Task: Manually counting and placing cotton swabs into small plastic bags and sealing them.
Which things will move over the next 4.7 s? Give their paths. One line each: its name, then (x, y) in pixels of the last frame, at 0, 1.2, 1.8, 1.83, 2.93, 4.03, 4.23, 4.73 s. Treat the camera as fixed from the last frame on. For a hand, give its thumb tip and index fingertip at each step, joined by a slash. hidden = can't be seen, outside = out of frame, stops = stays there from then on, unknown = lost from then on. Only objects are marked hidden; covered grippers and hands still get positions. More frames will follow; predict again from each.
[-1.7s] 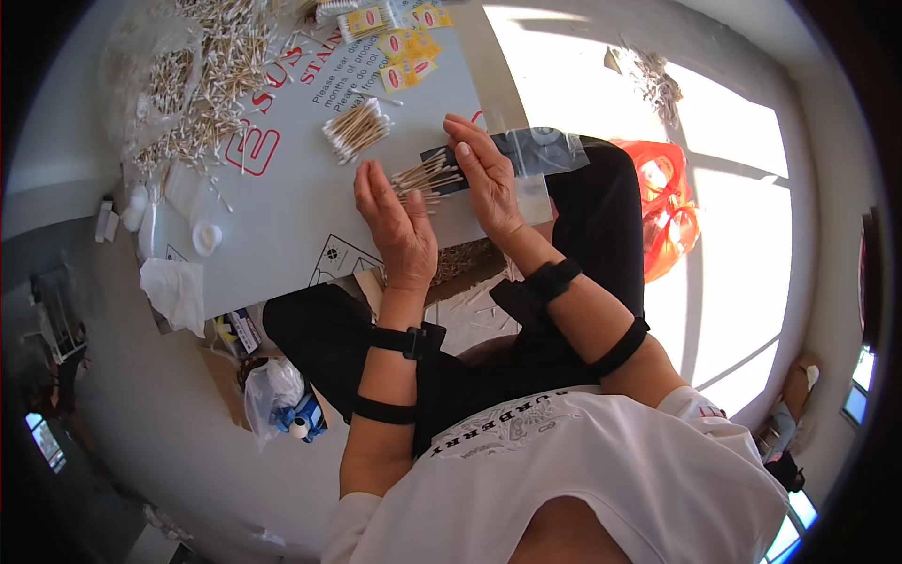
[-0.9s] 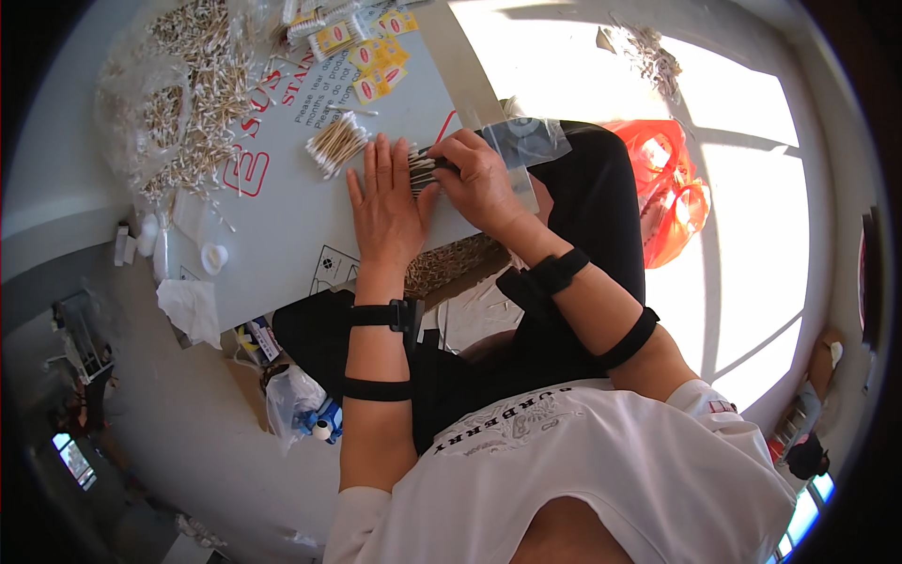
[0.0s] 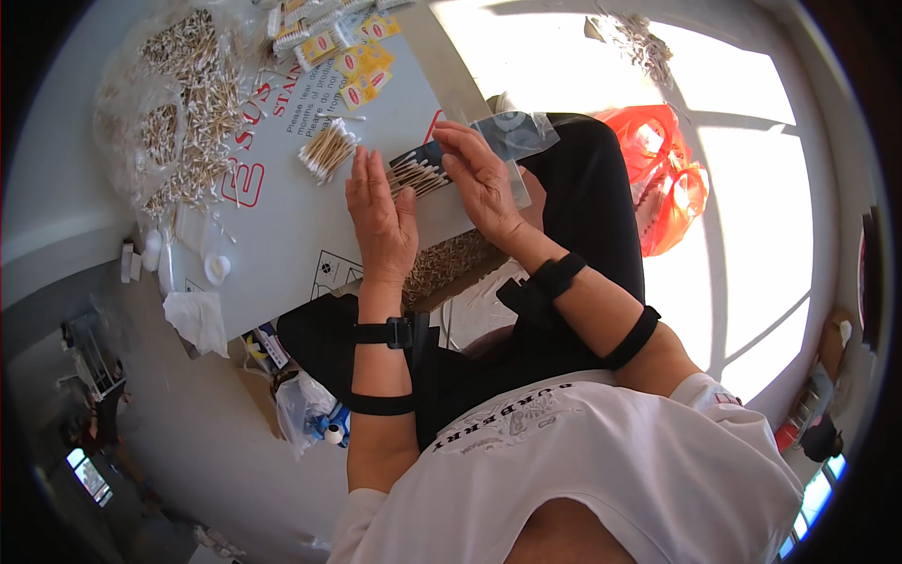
right hand: (446, 158)/(434, 135) (431, 176)/(433, 169) (427, 165)/(428, 162) (428, 164)/(429, 161) (435, 177)/(436, 173) (427, 157)/(431, 154) (434, 140)/(429, 130) (429, 149)/(415, 128)

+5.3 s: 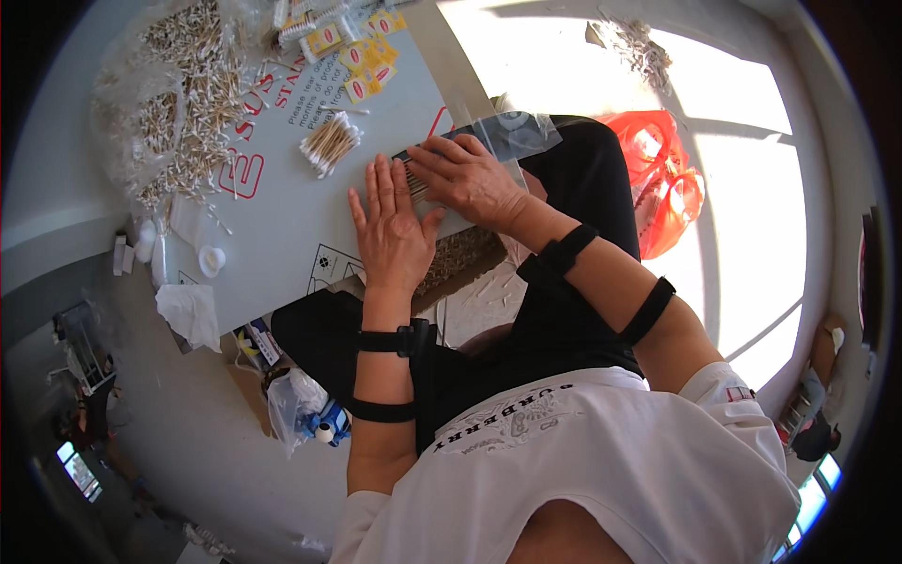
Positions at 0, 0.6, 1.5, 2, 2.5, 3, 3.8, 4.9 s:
bunch of cotton swabs: (413, 178) (421, 177) (447, 150) (467, 148) (475, 148) (476, 147) (472, 153) (465, 154)
small clear plastic bag: (517, 135) (517, 135) (530, 129) (526, 127) (511, 135) (507, 135) (502, 139) (495, 142)
left hand: (439, 208)/(395, 163) (445, 208)/(400, 163) (475, 183)/(425, 138) (492, 191)/(453, 139) (504, 175)/(466, 126) (456, 135)/(417, 109) (334, 108)/(330, 97) (353, 110)/(332, 107)
right hand: (435, 193)/(415, 165) (433, 197)/(416, 170) (479, 151)/(490, 149) (482, 144)/(494, 148) (480, 138)/(491, 138) (496, 126)/(497, 128) (508, 129)/(500, 134) (497, 133)/(495, 138)

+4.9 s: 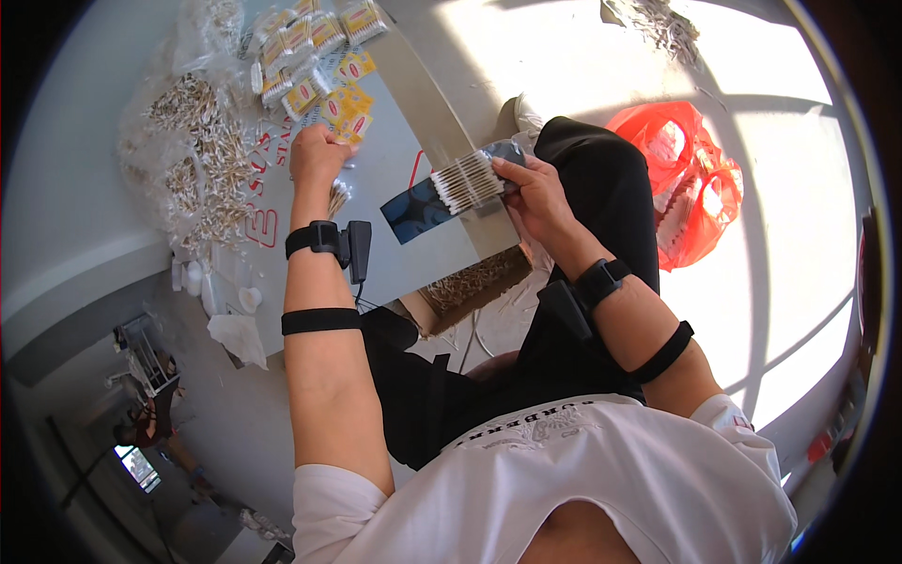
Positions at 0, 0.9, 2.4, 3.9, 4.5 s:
bunch of cotton swabs: hidden hidden hidden (357, 214) (386, 225)
small clear plastic bag: (488, 172) (491, 168) (494, 167) (511, 162) (511, 162)
yellow paper label: (348, 138) (453, 189) (466, 180) stops
left hand: (355, 149)/(336, 148) (438, 183)/(435, 191) (489, 210)/(423, 179) (358, 224)/(326, 197) (391, 234)/(367, 202)
right hand: (494, 158)/(493, 163) (490, 160)/(490, 159) (493, 162)/(491, 164) (380, 205)/(376, 199) (398, 224)/(393, 215)

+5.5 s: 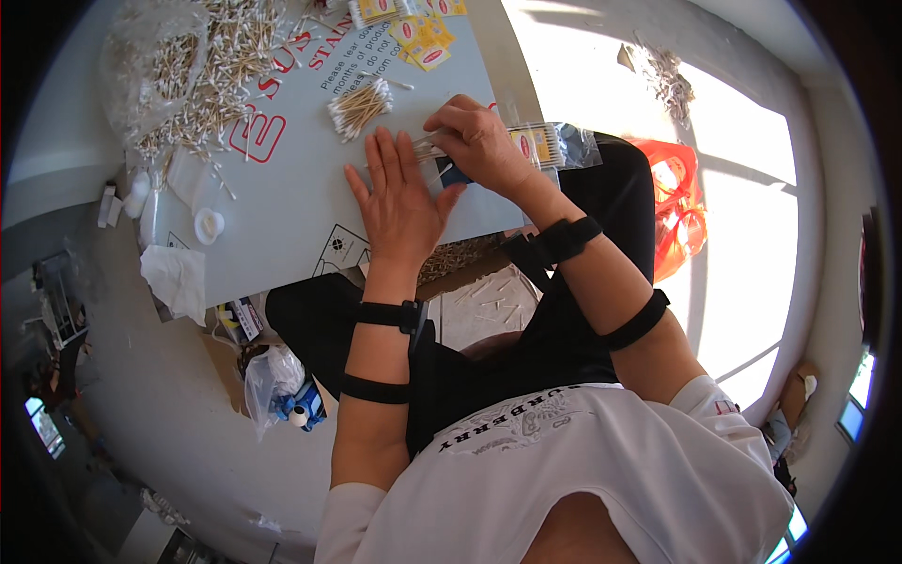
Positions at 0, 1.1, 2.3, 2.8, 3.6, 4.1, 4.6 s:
bunch of cotton swabs: (421, 148) (412, 163) (412, 170) (419, 176) stops
left hand: (454, 185)/(400, 134) (418, 203)/(396, 176) (416, 193)/(404, 181) (419, 193)/(404, 175) (422, 195)/(400, 170) stops
right hand: (438, 141)/(430, 133) (446, 188)/(448, 179) (433, 179)/(442, 170) (428, 156)/(434, 145) (423, 144)/(429, 139) (423, 148)/(427, 145) (418, 125)/(420, 119)

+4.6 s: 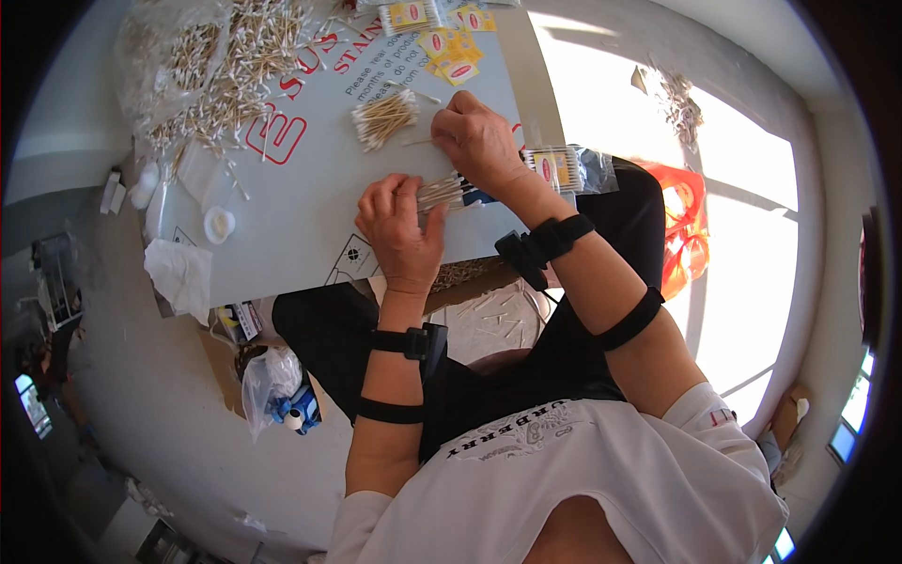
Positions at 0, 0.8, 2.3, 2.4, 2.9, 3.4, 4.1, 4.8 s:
bunch of cotton swabs: (438, 192) (437, 190) (465, 177) (469, 180) (471, 186) (468, 181) (468, 178) (477, 182)
left hand: (440, 207)/(419, 179) (441, 205)/(414, 170) (483, 203)/(437, 148) (491, 222)/(451, 160) (492, 221)/(450, 156) (483, 215)/(446, 148) (481, 201)/(437, 129) (480, 216)/(452, 152)
right hand: (439, 139)/(442, 133) (406, 116)/(408, 109) (512, 157)/(496, 133) (515, 157)/(497, 135) (501, 192)/(499, 181) (491, 194)/(497, 190) (499, 180)/(495, 164) (509, 169)/(498, 141)

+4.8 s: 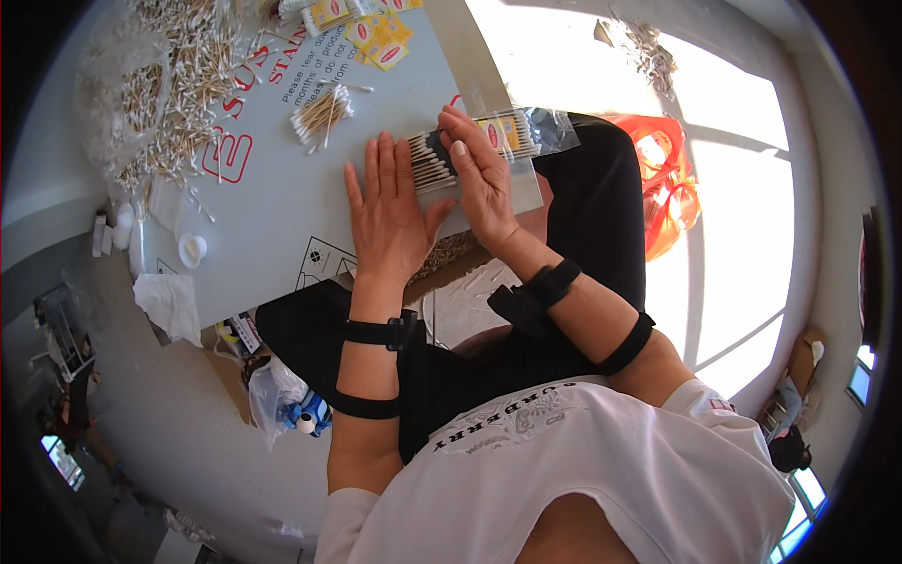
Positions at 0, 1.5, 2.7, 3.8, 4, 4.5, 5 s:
right hand: (455, 143)/(441, 117) (455, 184)/(454, 179) (452, 189)/(446, 172) (448, 185)/(436, 157) (447, 183)/(435, 159) (425, 123)/(429, 122) (416, 132)/(421, 129)

